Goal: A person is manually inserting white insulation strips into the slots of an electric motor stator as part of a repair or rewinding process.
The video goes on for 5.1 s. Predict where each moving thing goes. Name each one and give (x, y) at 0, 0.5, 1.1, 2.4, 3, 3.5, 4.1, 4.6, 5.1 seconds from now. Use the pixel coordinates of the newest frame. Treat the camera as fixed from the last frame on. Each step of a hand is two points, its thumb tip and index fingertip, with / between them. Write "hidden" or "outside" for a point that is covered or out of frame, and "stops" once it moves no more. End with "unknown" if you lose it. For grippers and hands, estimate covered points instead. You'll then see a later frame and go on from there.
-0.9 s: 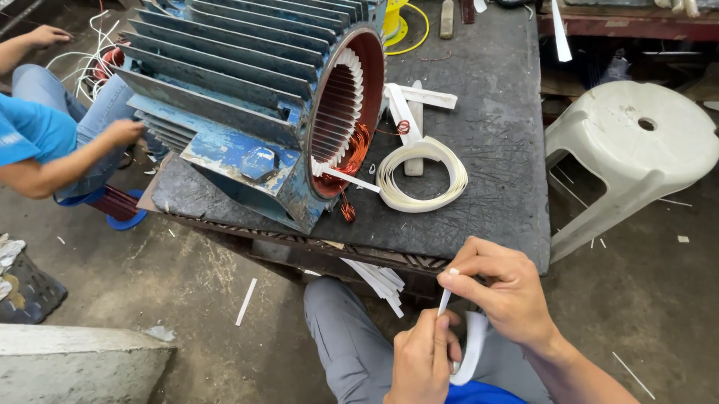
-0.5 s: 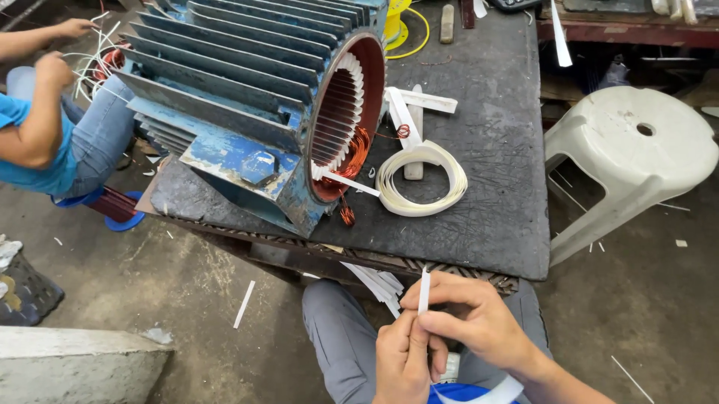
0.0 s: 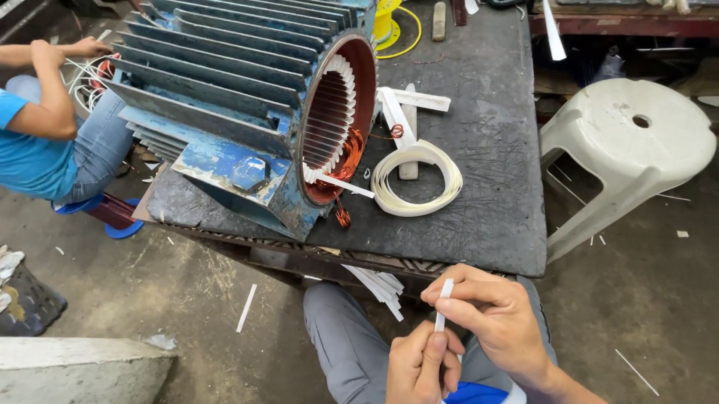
curled white insulation strip: (443, 309) (431, 312) hidden (491, 241) (449, 277) (473, 274) (451, 268) (479, 256) (457, 257)
left hand: (442, 332)/(460, 355) (427, 332)/(444, 351) (436, 337)/(428, 340) (452, 328)/(457, 339) (446, 316)/(472, 304) (448, 324)/(466, 337) (444, 310)/(462, 296) (450, 321)/(462, 331) (452, 312)/(455, 327)
right hand: (439, 300)/(431, 306) (532, 243)/(520, 252) (452, 348)/(462, 346) (469, 287)/(454, 292) (450, 313)/(438, 306) (458, 301)/(450, 305) (446, 310)/(431, 301) (459, 293)/(447, 295) (444, 288)/(439, 295)

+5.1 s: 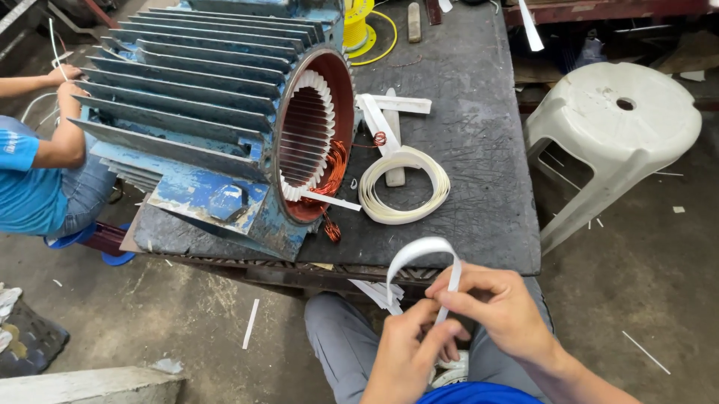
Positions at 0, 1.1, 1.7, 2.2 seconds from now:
curled white insulation strip: (452, 260) (471, 273) (451, 290) (467, 275)
left hand: (452, 318)/(456, 332) (455, 342)/(469, 352) (453, 317)/(474, 336) (464, 320)/(479, 336)
right hand: (442, 293)/(437, 301) (466, 297)/(457, 296) (452, 312)/(435, 306) (462, 303)/(449, 309)

